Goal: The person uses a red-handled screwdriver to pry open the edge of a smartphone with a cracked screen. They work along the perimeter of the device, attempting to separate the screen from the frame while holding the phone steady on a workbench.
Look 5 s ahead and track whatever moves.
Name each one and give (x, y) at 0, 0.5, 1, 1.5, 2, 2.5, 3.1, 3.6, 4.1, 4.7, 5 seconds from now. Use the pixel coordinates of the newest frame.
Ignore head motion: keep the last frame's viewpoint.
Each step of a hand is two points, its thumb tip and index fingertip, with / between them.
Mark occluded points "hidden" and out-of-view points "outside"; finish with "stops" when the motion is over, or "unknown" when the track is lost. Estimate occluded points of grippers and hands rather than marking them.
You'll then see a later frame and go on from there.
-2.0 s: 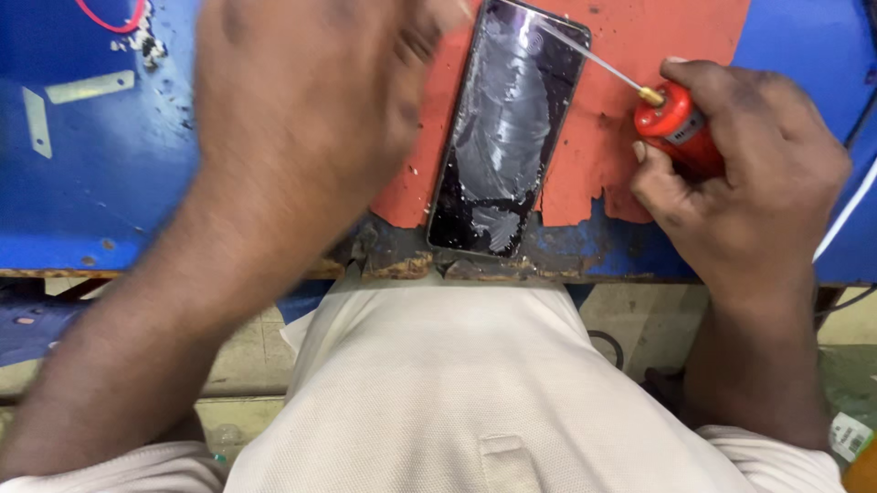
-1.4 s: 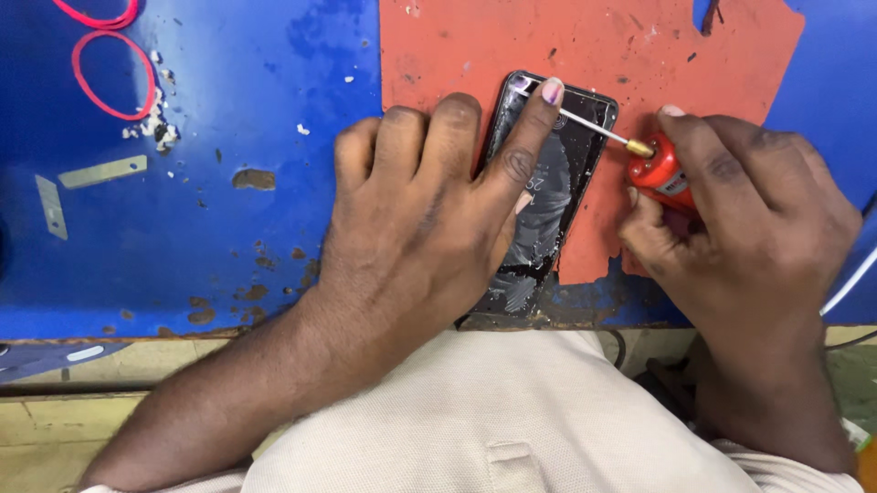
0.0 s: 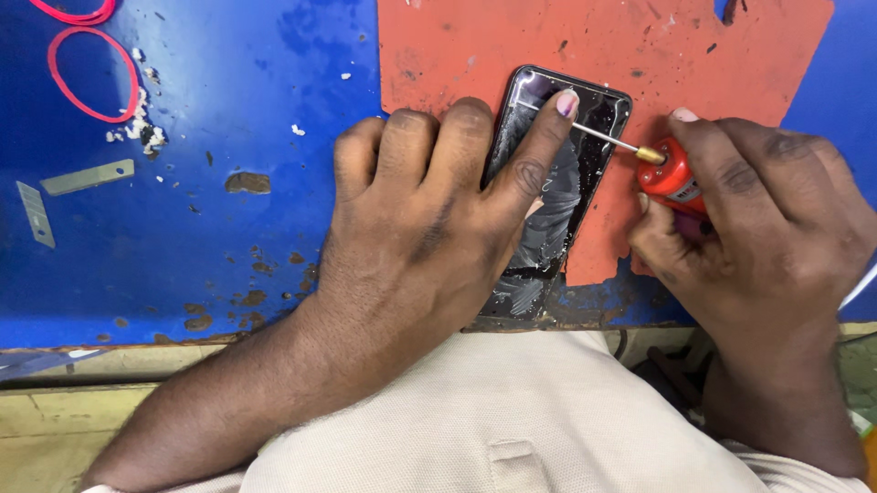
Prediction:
red-handled screwdriver tool with thin metal shaft: (669, 171) (666, 173) (660, 176) (661, 174) (662, 173) (660, 178) (657, 181) (658, 175) (656, 184) stops
left hand: (511, 198)/(560, 104) (511, 204)/(553, 109) (508, 209)/(551, 116) (504, 199)/(550, 108) (503, 198)/(548, 107) (503, 205)/(546, 119) (504, 208)/(543, 121) (500, 199)/(542, 110) (508, 211)/(545, 128) stops
right hand: (661, 197)/(690, 131) (657, 198)/(688, 131) (661, 196)/(680, 138) (659, 197)/(680, 136) (655, 199)/(680, 136) (650, 196)/(678, 142) (643, 199)/(676, 143) (641, 201)/(680, 145) (644, 199)/(674, 146) (641, 201)/(672, 147) (649, 200)/(671, 146)

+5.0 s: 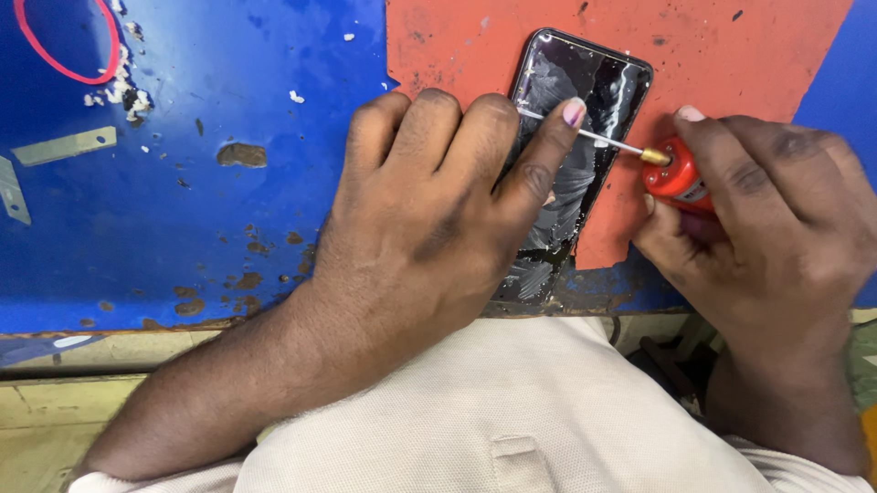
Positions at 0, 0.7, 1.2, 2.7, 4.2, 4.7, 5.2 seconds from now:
red-handled screwdriver tool with thin metal shaft: (673, 173) (672, 170) (665, 185) (665, 184) (660, 180) stops
left hand: (520, 197)/(565, 105) (518, 192)/(565, 100) (530, 197)/(562, 115) (504, 212)/(560, 130) (501, 207)/(551, 129) (542, 210)/(560, 121) (546, 231)/(556, 134)
right hand: (664, 189)/(693, 133) (660, 192)/(693, 132) (653, 195)/(686, 141) (656, 190)/(682, 142) (636, 204)/(678, 143) stops

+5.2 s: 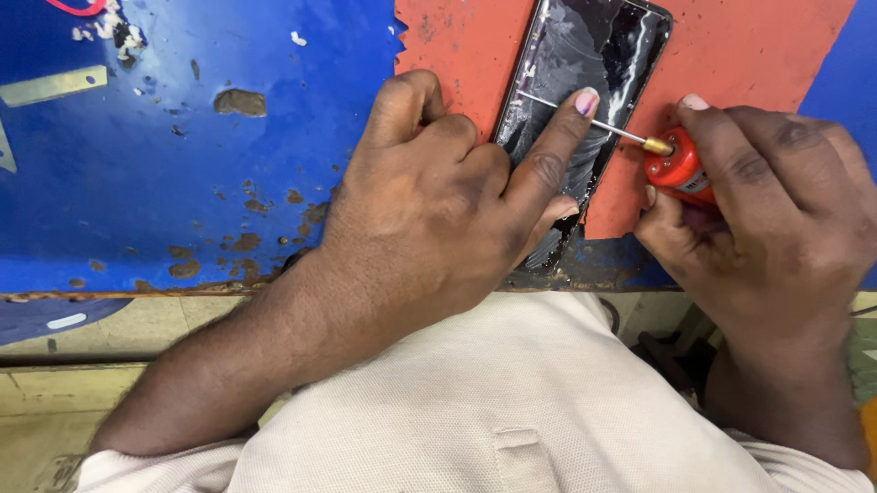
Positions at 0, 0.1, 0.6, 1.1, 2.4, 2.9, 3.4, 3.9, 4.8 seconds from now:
red-handled screwdriver tool with thin metal shaft: (676, 163) (673, 164) (671, 167) (667, 170) (670, 171) (663, 172) (665, 172) (663, 179) (663, 167)
left hand: (562, 210)/(579, 107) (560, 211)/(575, 108) (562, 211)/(573, 115) (564, 217)/(578, 117) (565, 222)/(576, 121) (568, 218)/(575, 121) (566, 216)/(570, 116) (561, 226)/(567, 132) (560, 214)/(563, 106)

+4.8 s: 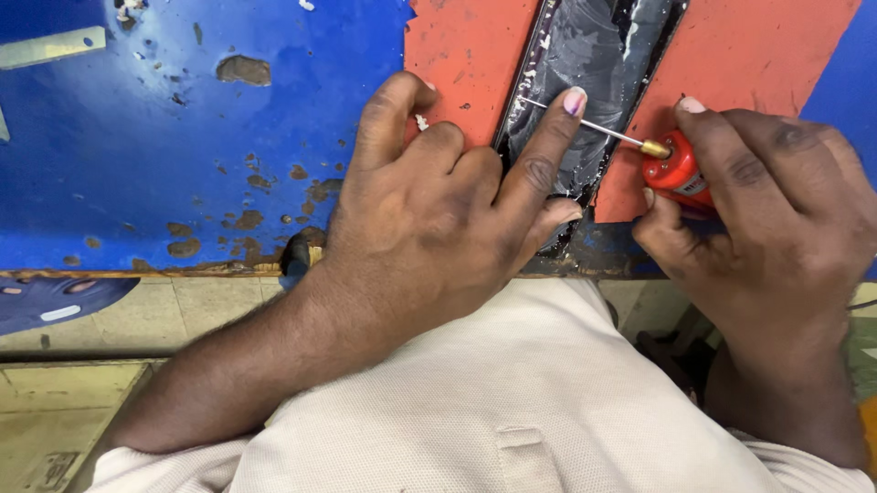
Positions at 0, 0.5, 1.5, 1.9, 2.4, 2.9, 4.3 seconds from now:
left hand: (568, 211)/(573, 102) (571, 214)/(570, 105) (571, 230)/(570, 132) (569, 222)/(569, 125) (571, 222)/(574, 125) (565, 221)/(567, 124) (575, 217)/(574, 110)

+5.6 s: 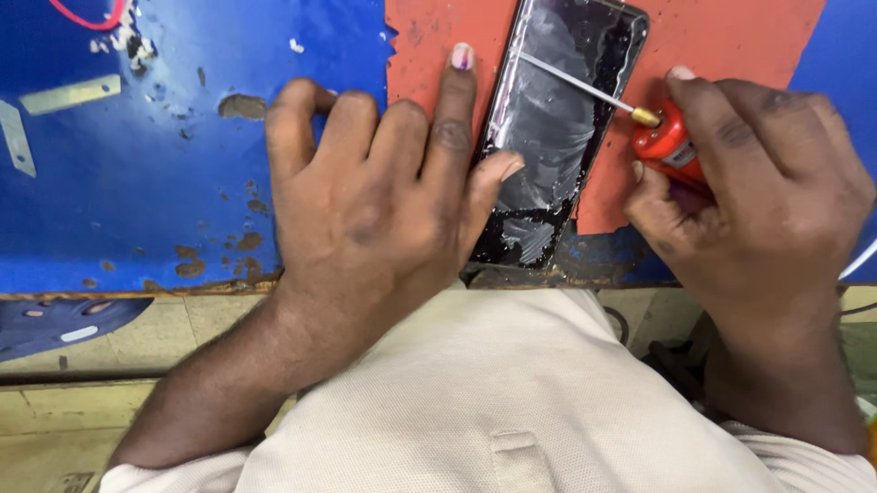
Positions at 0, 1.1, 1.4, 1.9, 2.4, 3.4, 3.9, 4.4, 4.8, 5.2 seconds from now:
red-handled screwdriver tool with thin metal shaft: (665, 137) (672, 141) (677, 135) (688, 139) (683, 134) (687, 139) (687, 137) (684, 141) stops
left hand: (512, 156)/(463, 53) (510, 176)/(475, 75) (510, 178)/(480, 84) (512, 179)/(485, 55) (500, 175)/(481, 63) (501, 182)/(494, 74) stops
right hand: (673, 181)/(692, 100) (660, 167)/(695, 97) (664, 160)/(703, 89) (667, 160)/(708, 93) (665, 157)/(708, 79) (659, 155)/(713, 87) (660, 155)/(712, 85) (660, 159)/(711, 90) stops

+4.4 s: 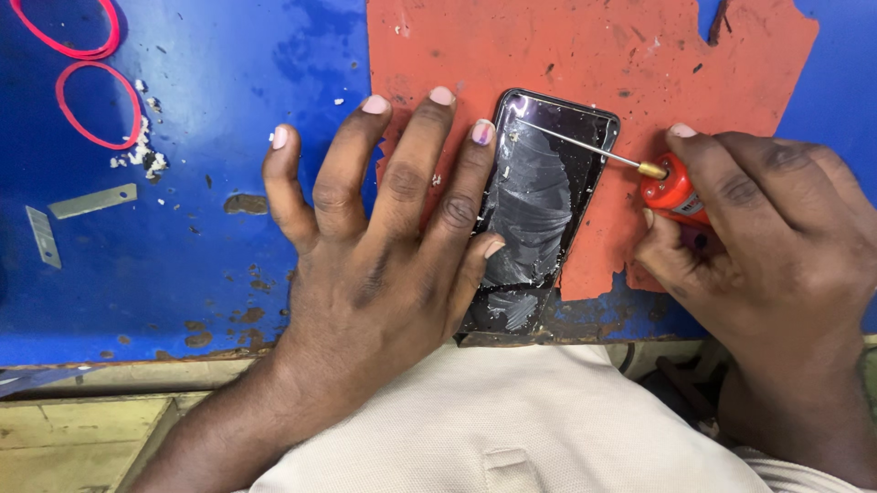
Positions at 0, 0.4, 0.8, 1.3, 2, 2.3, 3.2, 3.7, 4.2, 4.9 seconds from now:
right hand: (649, 202)/(689, 140) (655, 204)/(685, 143) (655, 205)/(683, 140) (641, 204)/(685, 143) (636, 214)/(676, 139) (648, 208)/(677, 141) stops

